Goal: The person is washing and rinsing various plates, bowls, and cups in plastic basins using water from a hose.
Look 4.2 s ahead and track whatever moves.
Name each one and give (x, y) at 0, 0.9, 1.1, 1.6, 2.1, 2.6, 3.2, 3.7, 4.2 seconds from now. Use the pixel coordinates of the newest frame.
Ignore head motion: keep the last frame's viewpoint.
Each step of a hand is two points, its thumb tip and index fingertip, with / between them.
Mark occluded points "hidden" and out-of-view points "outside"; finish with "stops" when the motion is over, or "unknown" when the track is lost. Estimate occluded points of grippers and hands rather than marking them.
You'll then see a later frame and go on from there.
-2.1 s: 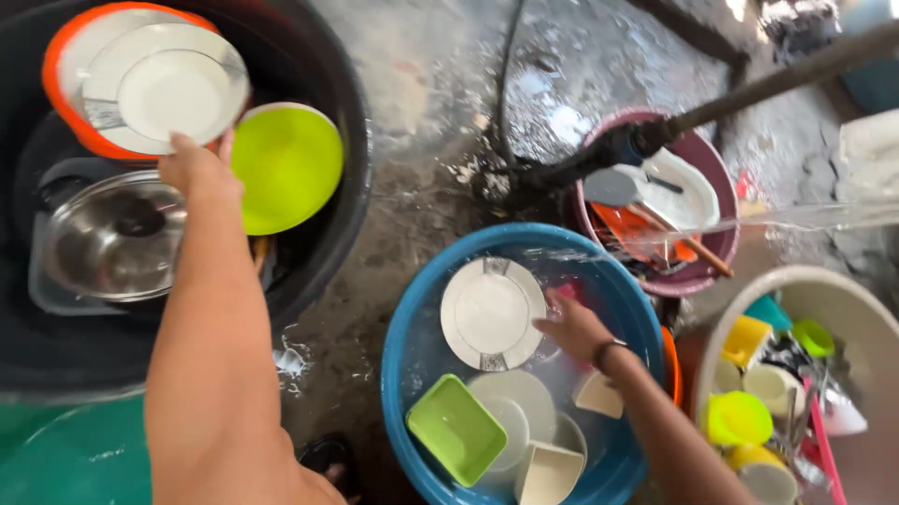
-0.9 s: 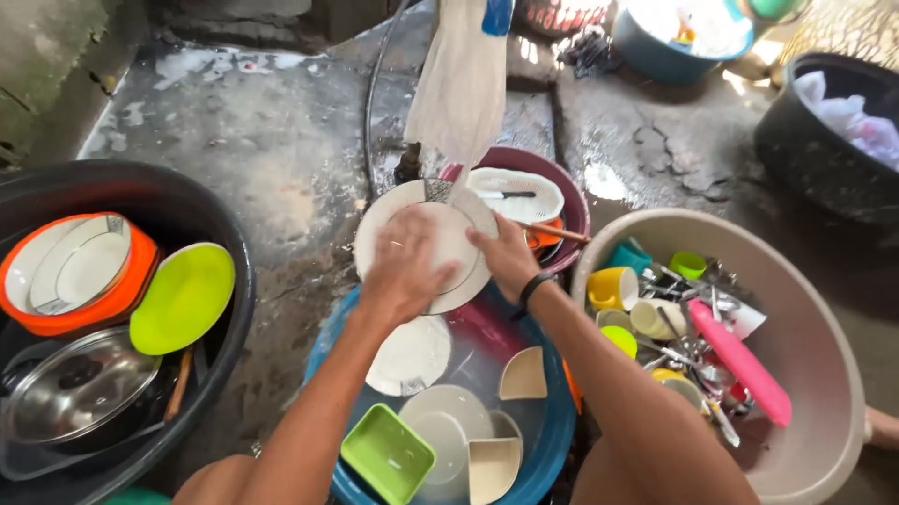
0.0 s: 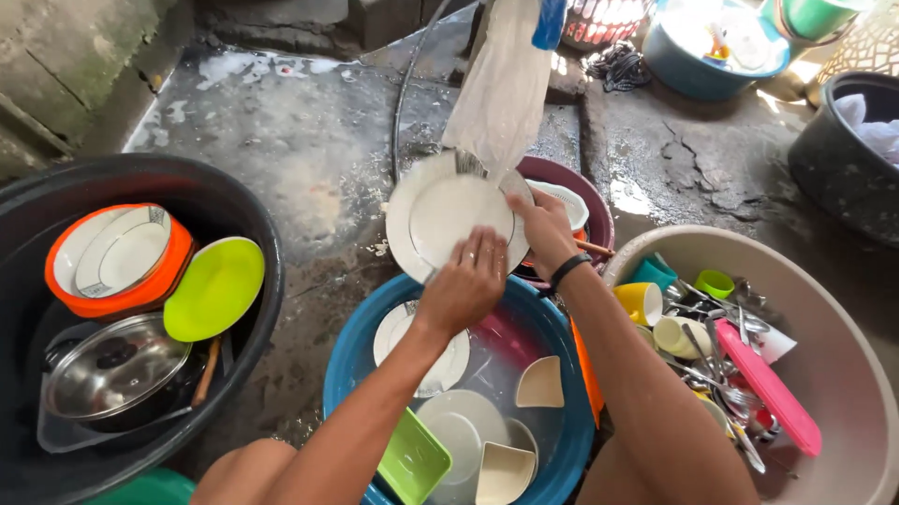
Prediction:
white plate with grey patterned rim: (458, 220) (495, 265) (485, 261) (475, 260) (465, 267) (489, 265) (457, 265) (474, 274) (476, 273)
left hand: (492, 270)/(494, 237) (457, 224)/(466, 255) (437, 224)/(453, 253) (511, 269)/(503, 235) (472, 245)/(465, 222) (436, 226)/(450, 242) (414, 241)/(437, 251) (438, 231)/(453, 252) (449, 222)/(456, 250)
right hand: (512, 195)/(502, 196) (471, 260)/(467, 221) (518, 206)/(511, 215) (525, 232)/(509, 241) (520, 230)/(506, 242) (528, 216)/(527, 237) (484, 244)/(483, 222) (475, 220)/(465, 211) (461, 236)/(451, 207)

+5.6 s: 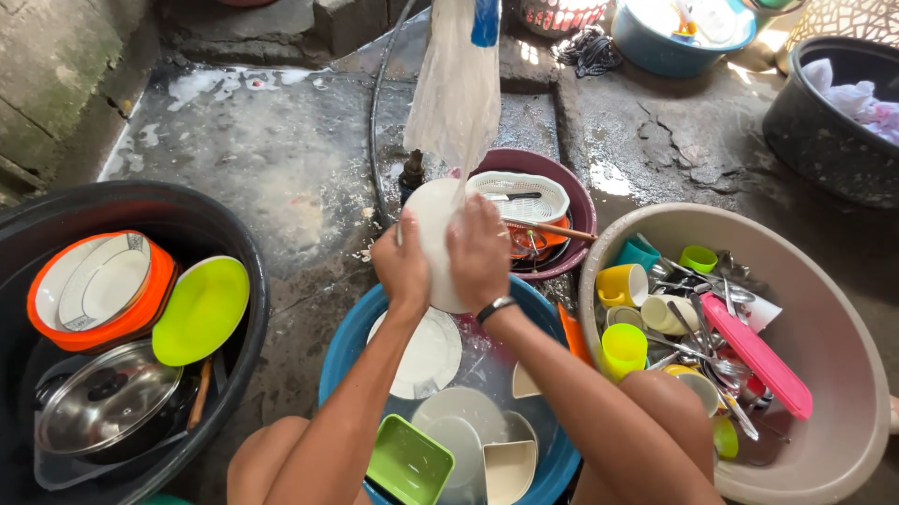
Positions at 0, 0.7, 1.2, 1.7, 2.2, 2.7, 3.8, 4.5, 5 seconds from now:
white plate with grey patterned rim: (445, 245) (467, 254) (402, 257) (415, 254) (427, 225) (307, 232) (75, 268) stops
white plate with grey patterned rim: (414, 352) (414, 352) (414, 352) (414, 352) (414, 352) (414, 352) (414, 352) (391, 354) (406, 336)
left hand: (407, 212)/(424, 232) (429, 271)/(440, 263) (454, 258)/(422, 210) (448, 250)/(426, 203) (396, 203)/(338, 171) (281, 221)/(287, 209) (106, 302)/(112, 308) (380, 302)/(379, 299) (389, 316)/(395, 292)
right hand: (461, 220)/(476, 198) (520, 229)/(519, 230) (476, 216)/(454, 229) (492, 227)/(455, 224) (510, 213)/(474, 201) (438, 262)/(439, 257) unknown

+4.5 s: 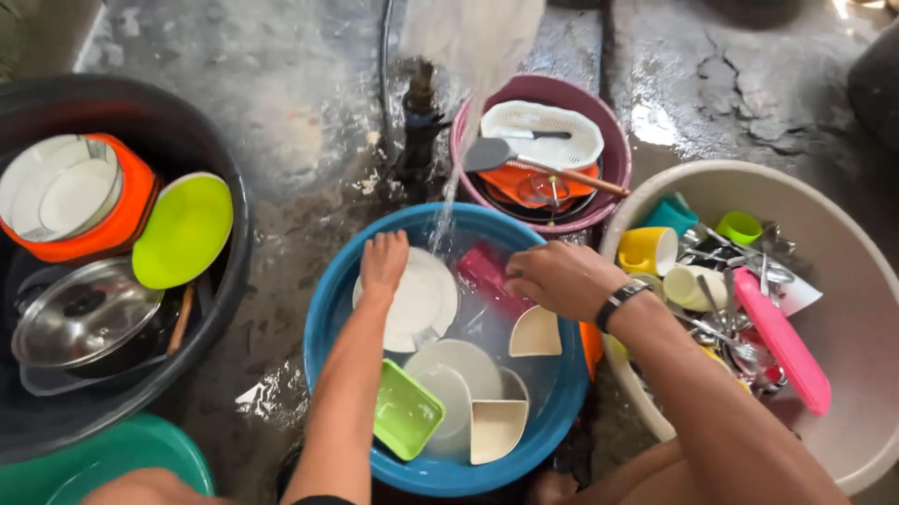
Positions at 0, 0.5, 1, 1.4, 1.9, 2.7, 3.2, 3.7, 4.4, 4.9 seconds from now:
white plate with grey patterned rim: (406, 299) (422, 286) (438, 199) (427, 219) (416, 205) (430, 185) (462, 185) (469, 197) (485, 196) (460, 188)
left hand: (400, 246)/(399, 243) (406, 265)/(415, 241) (410, 197)/(374, 158) (476, 218)/(446, 154) (444, 194)/(425, 142) (469, 219)/(457, 161) (465, 189)/(464, 205) (445, 171)/(460, 205) (463, 166)/(478, 203) (401, 163)/(429, 166)
right hand: (508, 286)/(514, 278) (511, 254)/(511, 238) (513, 163)/(488, 168) (503, 183)/(486, 195) (485, 187)/(464, 180) (475, 170)/(471, 165) (482, 166)/(473, 151) (464, 161)/(465, 121) (471, 191)/(472, 145) (486, 171)/(492, 135)

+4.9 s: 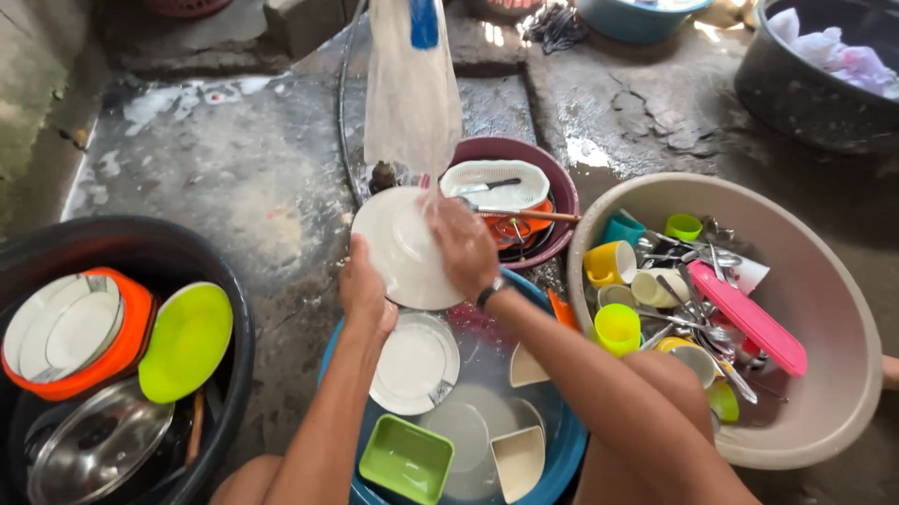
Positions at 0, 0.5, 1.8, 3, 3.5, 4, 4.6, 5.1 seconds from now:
white plate with grey patterned rim: (414, 248) (410, 247) (439, 251) (406, 243) (426, 259) (416, 245) (424, 245) (429, 234)
left hand: (354, 238)/(381, 235) (377, 242)/(349, 219) (385, 213)/(410, 228) (337, 229)/(363, 247) (416, 226)/(406, 203) (381, 222)/(412, 232) (370, 214)/(392, 231) (422, 259)/(413, 233)
right hand: (431, 230)/(429, 198) (447, 200)/(434, 214) (448, 197)/(454, 184) (415, 203)/(432, 184) (445, 200)/(434, 207) (439, 185)/(428, 194) (400, 213)/(405, 180) (451, 180)/(427, 197)

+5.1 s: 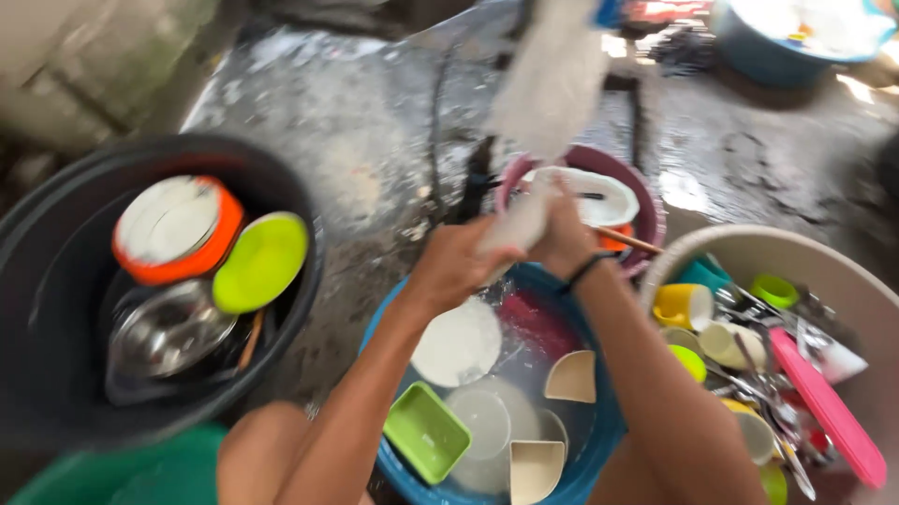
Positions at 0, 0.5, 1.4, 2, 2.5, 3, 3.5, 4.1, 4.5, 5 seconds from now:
white plate with grey patterned rim: (517, 224) (258, 261) (155, 223) (160, 229) stops
white plate with grey patterned rim: (455, 341) (455, 341) (449, 348) (460, 338) (479, 238) (465, 210) (466, 214) (505, 224) (499, 254) (521, 243)
left hand: (511, 246)/(505, 219) (247, 262)/(254, 236) (195, 256)/(192, 245) (288, 239)/(278, 232) (495, 237)/(465, 179) (505, 218)/(503, 164) (494, 210)/(492, 148) (476, 284)/(486, 261) (473, 222)/(476, 234) (485, 202)/(494, 220)
right hand: (548, 177)/(517, 189) (495, 248)/(497, 256) (491, 329)/(492, 311) (490, 327)/(488, 314) (522, 236)/(512, 227) (534, 209)/(501, 203) (525, 185)/(498, 194) (552, 192)/(536, 198) (490, 219)/(508, 181) (513, 227)/(509, 196)

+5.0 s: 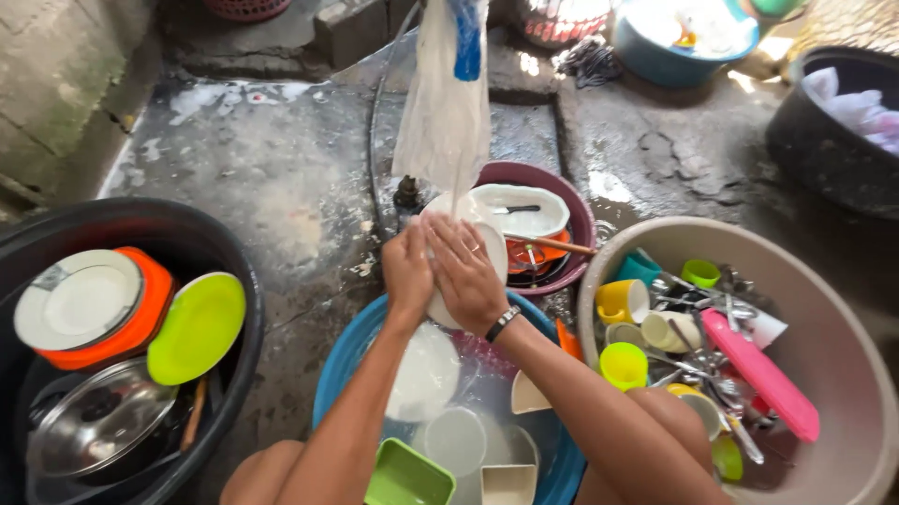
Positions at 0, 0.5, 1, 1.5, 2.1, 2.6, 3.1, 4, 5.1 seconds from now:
white plate with grey patterned rim: (462, 261) (446, 237) (433, 269) (432, 249) (422, 242) (458, 262) (463, 246) (450, 251) (448, 243)
left hand: (424, 223)/(437, 239) (376, 199)/(397, 225) (414, 208)/(422, 197) (381, 215)/(403, 225) (351, 251)/(383, 242) (411, 221)/(430, 240) (407, 206)/(426, 225) (427, 199)/(414, 179) (387, 238)/(423, 226)
right hand: (455, 245)/(448, 214) (497, 195)/(479, 200) (465, 213)/(450, 223) (443, 215)/(450, 187) (406, 256)/(419, 210) (440, 237)/(442, 201) (475, 203)/(475, 190) (469, 190)/(468, 212) (510, 215)/(502, 208)

